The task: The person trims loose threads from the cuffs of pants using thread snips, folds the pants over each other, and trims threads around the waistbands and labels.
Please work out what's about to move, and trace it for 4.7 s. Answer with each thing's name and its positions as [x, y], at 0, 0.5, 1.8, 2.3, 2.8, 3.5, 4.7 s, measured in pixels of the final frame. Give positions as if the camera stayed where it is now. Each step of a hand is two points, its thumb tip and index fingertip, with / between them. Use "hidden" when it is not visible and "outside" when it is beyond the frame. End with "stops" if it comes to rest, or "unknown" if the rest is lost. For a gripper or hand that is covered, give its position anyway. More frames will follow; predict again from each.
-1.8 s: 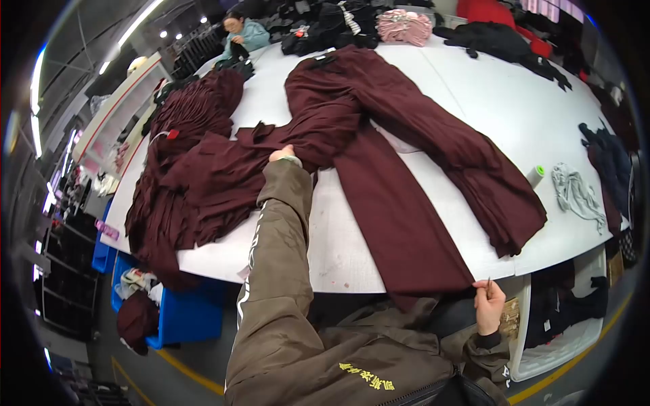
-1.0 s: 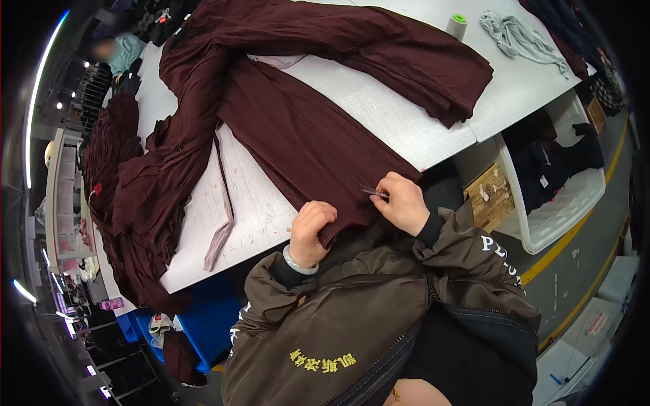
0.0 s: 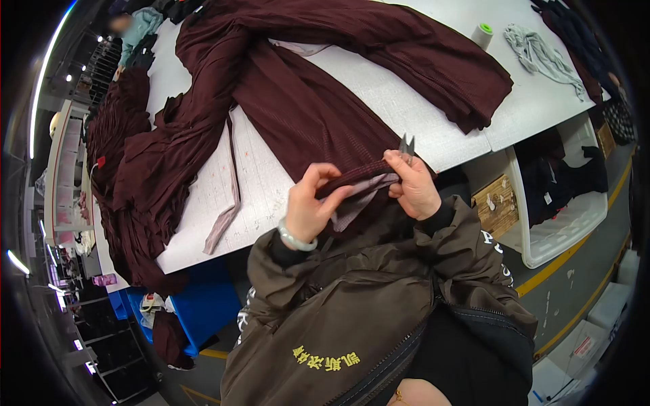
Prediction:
metal thread snips: [406, 149] [413, 152] hidden [447, 153] [441, 136] [424, 174] [425, 156]
maroon checked pants: [310, 117] [296, 116] [329, 115] [336, 103] [337, 136] [330, 134] [324, 118]
left hand: [340, 195]/[336, 180] [279, 177]/[288, 174] [322, 198]/[328, 199] [385, 161]/[392, 151] [330, 159]/[325, 127] [361, 240]/[355, 225] [332, 196]/[331, 188]
right hand: [385, 155]/[383, 159] [397, 157]/[397, 164] [435, 142]/[420, 145] [431, 162]/[428, 163] [433, 136]/[438, 131] [403, 182]/[405, 184] [408, 158]/[401, 161]

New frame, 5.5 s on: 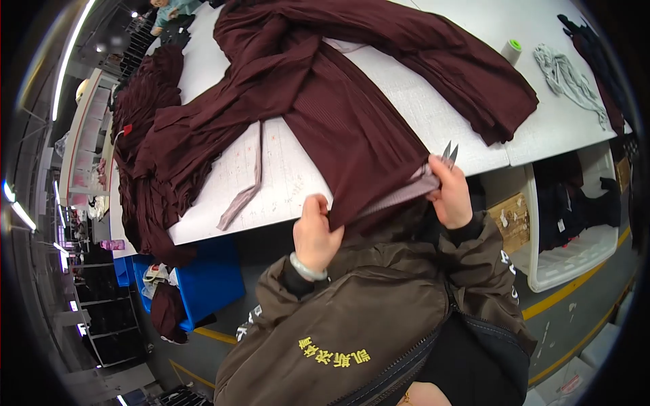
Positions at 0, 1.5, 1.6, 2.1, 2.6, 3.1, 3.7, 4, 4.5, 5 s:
metal thread snips: [449, 156] [446, 178] [446, 177] [441, 182] [439, 180] [440, 170] [453, 150] [434, 154] [433, 158] [438, 179]
maroon checked pants: [355, 127] [356, 116] [357, 113] [353, 112] [351, 107] [346, 112] [347, 111] [342, 113] [343, 109] [347, 108]
left hand: [333, 225]/[328, 206] [408, 221]/[405, 205] [425, 197]/[419, 184] [406, 185]/[405, 175] [408, 188]/[407, 175] [402, 186]/[399, 178] [330, 204]/[332, 199] [340, 183]/[336, 170] [405, 179]/[407, 174] [389, 167]/[394, 166]
right hand: [428, 163]/[427, 163] [427, 184]/[426, 184] [427, 181]/[427, 185] [419, 180]/[417, 179] [419, 177]/[414, 175] [419, 172]/[414, 168] [435, 151]/[428, 149] [420, 158]/[417, 163] [414, 165]/[414, 172] [449, 164]/[429, 185]

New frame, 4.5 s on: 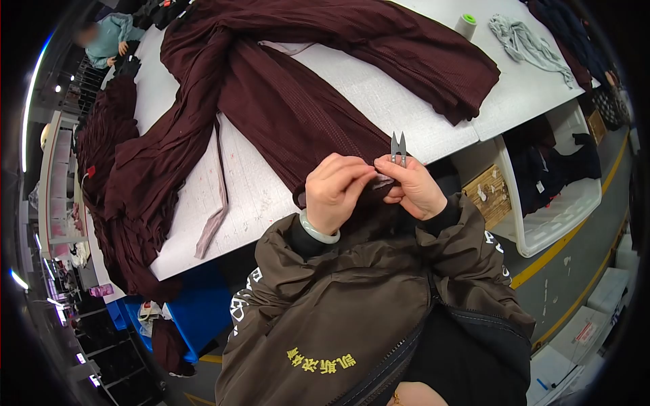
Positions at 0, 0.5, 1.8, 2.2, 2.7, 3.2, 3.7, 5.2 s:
metal thread snips: [398, 150] [406, 172] [413, 164] [382, 176] [379, 175] [402, 157] [404, 150] [425, 158]
left hand: [372, 178]/[373, 172] [353, 169]/[357, 166] [350, 167]/[345, 165] [351, 170]/[345, 162] [356, 168]/[348, 162] [352, 169]/[348, 159] [280, 206]/[283, 199] [347, 228]/[347, 223]
right hand: [378, 161]/[380, 168] [415, 155]/[398, 180] [399, 168]/[404, 153] [385, 181]/[395, 169] [383, 177]/[390, 168] [385, 174]/[390, 164] [387, 158]/[385, 157] [423, 153]/[404, 160]

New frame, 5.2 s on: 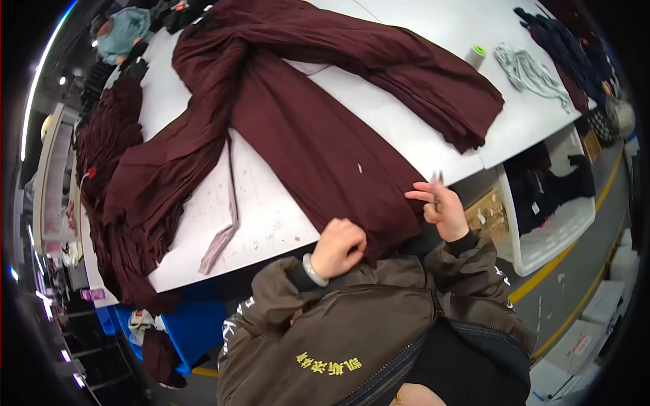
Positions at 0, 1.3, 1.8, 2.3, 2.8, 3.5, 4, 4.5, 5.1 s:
metal thread snips: [437, 186] [441, 192] [474, 197] [454, 198] [443, 207] [432, 221] [452, 175] [430, 199] [424, 218]
maroon checked pants: [320, 147] [338, 147] [342, 154] [354, 149] [349, 151] [350, 147] [333, 148] [333, 145] [342, 149]
left hand: [362, 251]/[362, 246] [392, 229]/[396, 209] [417, 220]/[422, 204] [398, 234]/[406, 220] [400, 229]/[404, 223] [396, 217]/[396, 210] [335, 222]/[338, 221] [336, 197]/[337, 189] [386, 207]/[385, 203]
right hand: [435, 181]/[417, 187] [419, 203]/[415, 202] [458, 199]/[455, 198] [431, 210]/[428, 217] [415, 218]/[417, 214] [418, 213]/[416, 212] [437, 179]/[429, 178] [410, 204]/[403, 205] [421, 223]/[429, 209]

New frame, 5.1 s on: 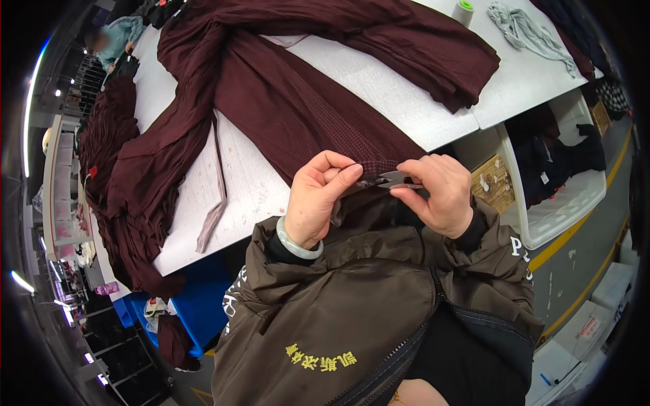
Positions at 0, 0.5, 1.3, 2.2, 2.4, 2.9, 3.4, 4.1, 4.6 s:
metal thread snips: [397, 180] [378, 179] [409, 140] [464, 174] [445, 165] [444, 134] [402, 205] [370, 171] [408, 139]
maroon checked pants: [300, 112] [300, 112] [285, 101] [287, 107] [276, 101] [296, 112] [304, 116] [294, 118] [293, 115]
left hand: [354, 169]/[353, 165] [357, 170]/[358, 165] [294, 170]/[304, 168] [180, 121]/[183, 136] [166, 112]/[170, 108] [305, 180]/[299, 178] [322, 144]/[341, 138] [314, 147]/[329, 133] [276, 148]/[281, 138]
right hand: [394, 186]/[402, 170] [382, 182]/[391, 171] [396, 150]/[390, 145] [459, 171]/[455, 165] [431, 166]/[424, 160] [428, 137]/[429, 127] [399, 191]/[392, 183] [362, 185]/[368, 183] [384, 153]/[389, 151]

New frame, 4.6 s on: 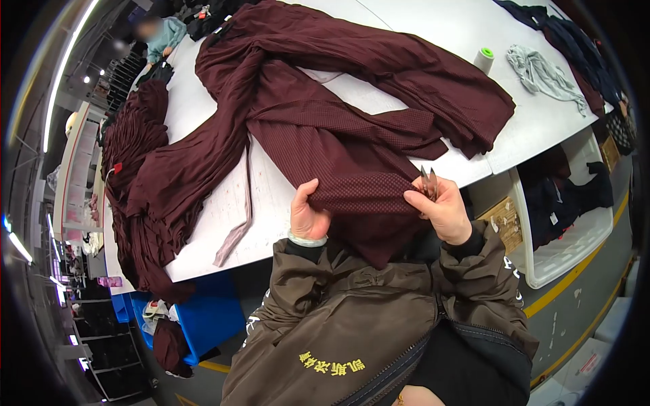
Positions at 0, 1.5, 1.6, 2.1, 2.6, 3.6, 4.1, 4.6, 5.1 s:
metal thread snips: [429, 184] [426, 181] [426, 179] [431, 178] [381, 204] [439, 191] [437, 190] [434, 181] [415, 186]
left hand: [310, 180]/[315, 171] [384, 199]/[377, 190] [374, 202]/[368, 195] [297, 203]/[308, 194] [324, 203]/[330, 197] [332, 227]/[321, 209] [362, 191]/[367, 191] [347, 189]/[354, 189] [378, 210]/[374, 203]
right hand: [407, 195]/[412, 193] [415, 190]/[409, 191] [411, 189]/[405, 190] [422, 183]/[419, 186] [387, 207]/[388, 199] [426, 202]/[426, 193] [416, 190]/[416, 181] [421, 186]/[417, 181] [400, 201]/[404, 205]

